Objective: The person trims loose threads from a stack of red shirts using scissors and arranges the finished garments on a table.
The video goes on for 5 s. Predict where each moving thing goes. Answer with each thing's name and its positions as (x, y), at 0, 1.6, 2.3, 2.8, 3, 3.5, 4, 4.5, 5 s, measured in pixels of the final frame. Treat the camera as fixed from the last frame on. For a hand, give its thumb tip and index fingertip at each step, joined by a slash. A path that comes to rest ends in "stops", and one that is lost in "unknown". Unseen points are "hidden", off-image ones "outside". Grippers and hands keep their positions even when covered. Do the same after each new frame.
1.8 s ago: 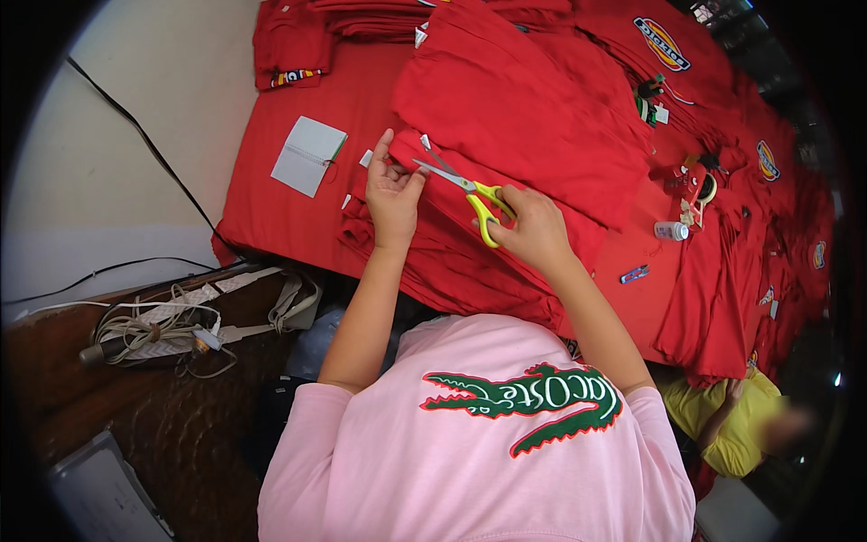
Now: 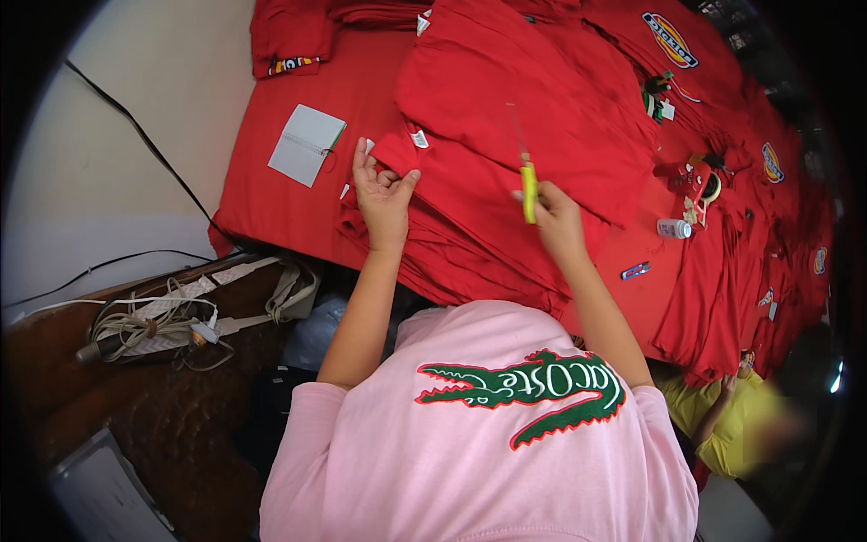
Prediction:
yellow-handled scissors: (526, 168) (643, 246) (618, 288) stops
small piece of masking tape: hidden hidden hidden hidden (695, 213) (695, 223) (696, 225) (694, 230) (561, 251)
left hand: (418, 175)/(365, 138) (494, 222)/(500, 214) (495, 257)/(500, 247) (486, 251)/(494, 245) (490, 251)/(494, 245) (485, 246)/(490, 243) (484, 246)/(490, 243) (487, 247)/(491, 244) (492, 265)/(496, 253)
right hand: (520, 197)/(527, 199) (620, 256)/(618, 254) (626, 298)/(630, 295) (701, 216)/(700, 218) (696, 215)/(695, 215) (696, 226)/(706, 225) (697, 228)/(707, 228) (695, 233)/(704, 238) (568, 247)/(577, 237)

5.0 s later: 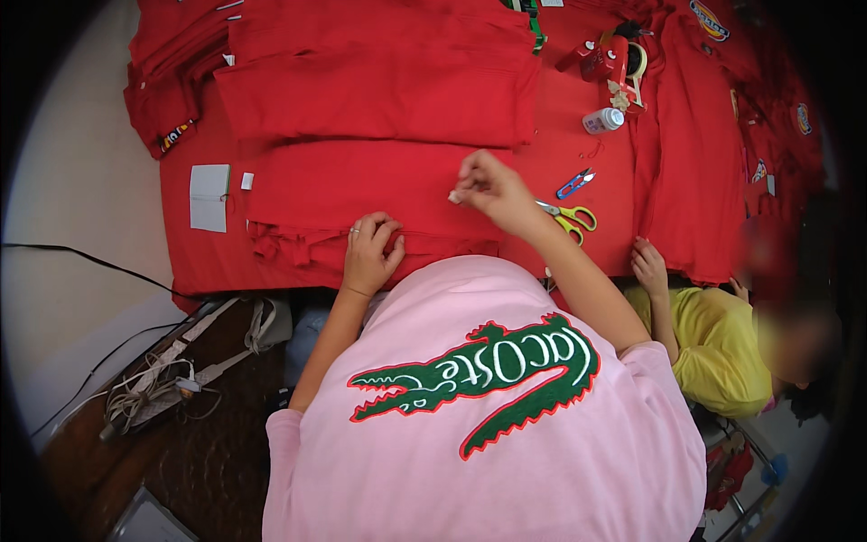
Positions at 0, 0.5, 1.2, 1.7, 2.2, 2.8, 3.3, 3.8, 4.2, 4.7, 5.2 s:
red shirt: (377, 184) (377, 184) (377, 184) (382, 180) (376, 182) (384, 183) (377, 78) (373, 90) stops
red shirt: hidden hidden hidden hidden hidden hidden (401, 192) (399, 194) (386, 195) (382, 201) (387, 192)
small piece of masking tape: (454, 198) (442, 204) (428, 212) (428, 212) (428, 212) (428, 212) hidden hidden hidden hidden hidden
left hand: (399, 239)/(397, 225) (393, 246)/(393, 228) (253, 222)/(250, 215) (262, 204)/(255, 205) (249, 198)/(247, 198) (247, 199)/(248, 201) (196, 101)/(209, 85) (329, 223)/(321, 205) (251, 238)/(260, 234) (367, 260)/(386, 259) (234, 194)/(238, 179)
right hand: (461, 190)/(468, 175) (426, 206)/(425, 197) (514, 229)/(522, 236) (509, 227)/(516, 235) (496, 237)/(498, 223) (500, 237)/(512, 244) (574, 103)/(559, 105) (480, 257)/(472, 244) (509, 288)/(502, 283) (485, 262)/(486, 251) (524, 273)/(529, 271)

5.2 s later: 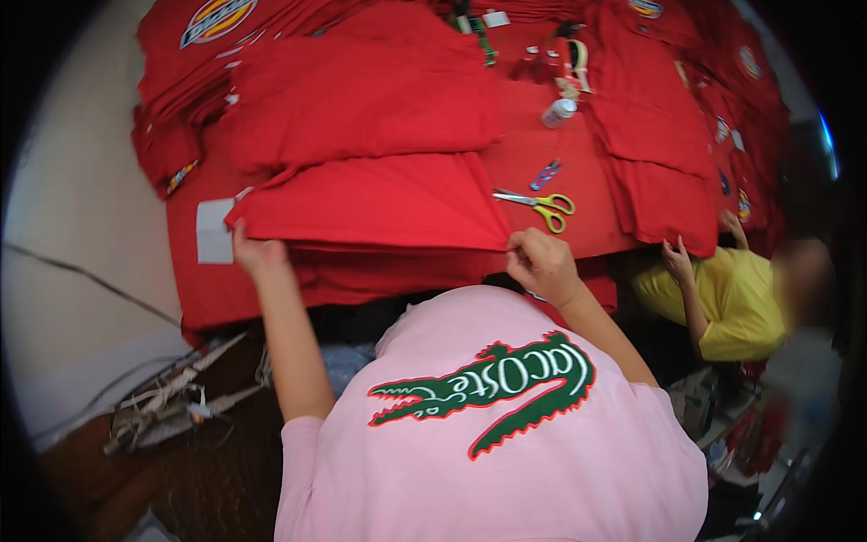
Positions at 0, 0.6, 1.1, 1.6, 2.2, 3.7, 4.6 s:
red shirt: (377, 206) (373, 220) (373, 217) (368, 216) (357, 116) stops
left hand: (238, 225)/(241, 213) (245, 265)/(248, 254) (249, 248)/(251, 233) (235, 223)/(239, 223) (386, 248)/(377, 210) (290, 347)/(287, 344) (276, 344)/(270, 339)
right hand: (510, 253)/(514, 248) (495, 266)/(500, 258) (498, 263)/(500, 255) (500, 251)/(501, 246) (445, 232)/(443, 199) (491, 240)/(475, 217) (498, 238)/(494, 211)

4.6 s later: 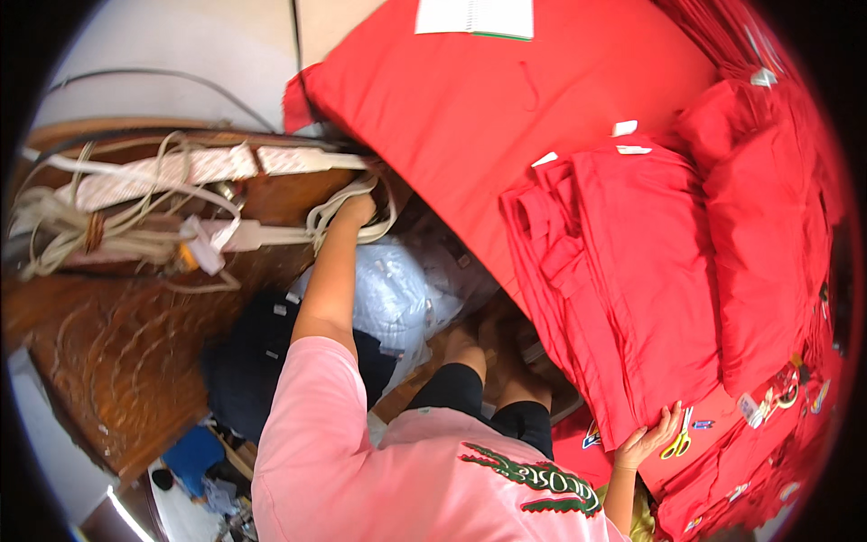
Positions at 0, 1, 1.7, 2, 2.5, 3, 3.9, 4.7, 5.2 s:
yellow-handled scissors: (681, 434) (681, 434) (681, 434) (681, 434) (681, 434) (678, 423) (654, 429) (678, 410) (677, 401)
red shirt: (650, 278) (650, 278) (650, 278) (650, 278) (650, 278) (650, 278) (638, 285) (675, 313) (677, 313)
beige shoulder bag: (352, 214) (362, 235) (359, 233) (367, 242) (380, 254) (363, 225) stops
left hand: (370, 190)/(369, 176) (367, 198)/(374, 218) (366, 224)/(366, 226) (377, 234)/(377, 236) (398, 251)/(391, 248) (558, 330)/(558, 317) (645, 351)/(658, 338) (678, 386)/(710, 347) (675, 389)/(713, 344)
right hand: (647, 424)/(668, 407) (647, 426)/(667, 409) (633, 425)/(655, 403) (631, 425)/(653, 403) (634, 422)/(657, 403) (666, 446)/(677, 443) (646, 456)/(648, 447) (663, 446)/(678, 433) (661, 436)/(682, 418)

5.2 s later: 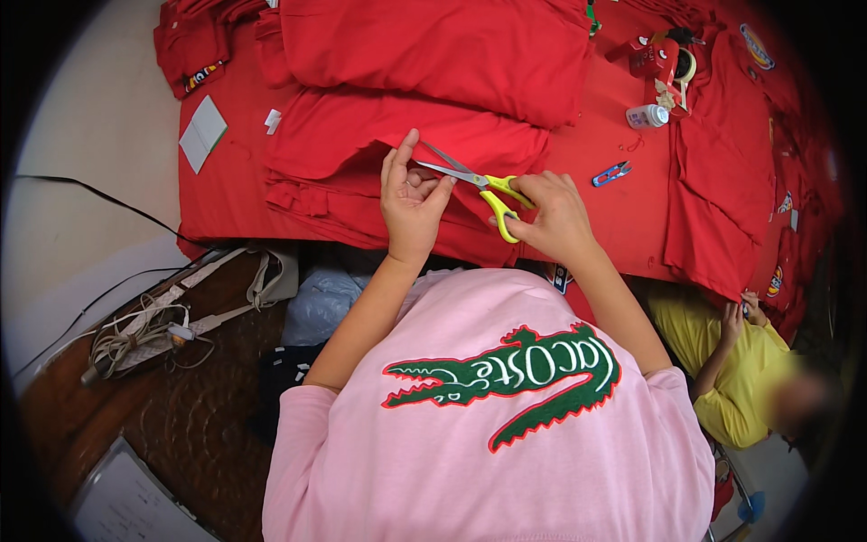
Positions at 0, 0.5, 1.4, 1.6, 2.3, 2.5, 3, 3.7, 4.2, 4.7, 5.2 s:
yellow-handled scissors: (484, 183) (487, 190) (469, 200) (519, 195) (549, 195) (468, 185) (379, 168) (374, 163) (388, 165) (354, 156) (349, 158)
red shirt: (410, 141) (409, 140) (401, 145) (403, 145) (411, 151) (404, 148) (428, 147) (439, 146) (417, 143) (399, 140) (391, 140)
left hand: (451, 180)/(416, 129) (438, 174)/(408, 135) (414, 201)/(403, 178) (367, 175)/(359, 163) (290, 165)/(275, 157) (295, 156)/(272, 143) (316, 145)/(291, 117) (324, 149)/(289, 123) (336, 147)/(321, 126) (341, 162)/(310, 131) (342, 162)/(280, 134)
right hand: (507, 219)/(514, 189) (505, 222)/(518, 208) (498, 217)/(501, 197) (531, 219)/(536, 204) (536, 220)/(548, 217) (484, 215)/(494, 202) (411, 201)/(420, 182) (400, 197)/(410, 178) (422, 197)/(432, 180) (398, 185)/(412, 160) (395, 183)/(408, 158)

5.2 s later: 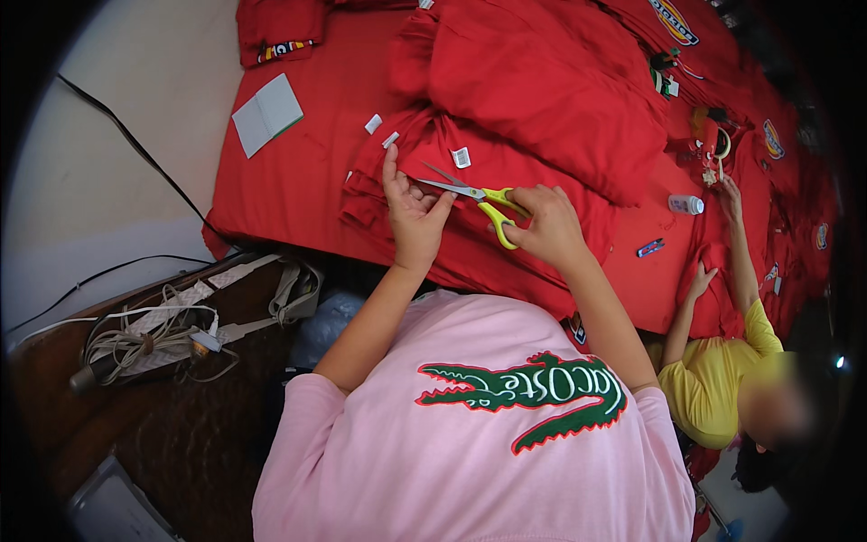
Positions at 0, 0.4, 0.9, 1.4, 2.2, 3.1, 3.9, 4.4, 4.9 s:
yellow-handled scissors: (481, 195) (484, 204) (478, 196) (590, 199) (633, 269) stops
red shirt: (508, 187) (508, 188) (512, 188) (509, 200) (497, 194) (518, 182) (548, 101) stops
red shirt: hidden hidden hidden hidden hidden (504, 237) (504, 237) (527, 176) (491, 191)
left hand: (454, 195)/(393, 144) (456, 198)/(397, 144) (457, 198)/(395, 140) (396, 192)/(368, 156) (337, 162)/(342, 163) (306, 88)/(319, 91) (495, 205)/(509, 184) (393, 130)/(420, 115) (340, 207)/(347, 203)
right hand: (499, 227)/(513, 207) (495, 235)/(508, 221) (492, 225)/(508, 213) (570, 229)/(578, 231) (572, 292)/(579, 277) (651, 253)/(652, 249) (580, 275)/(589, 261) (638, 275)/(641, 270) (599, 287)/(609, 287)

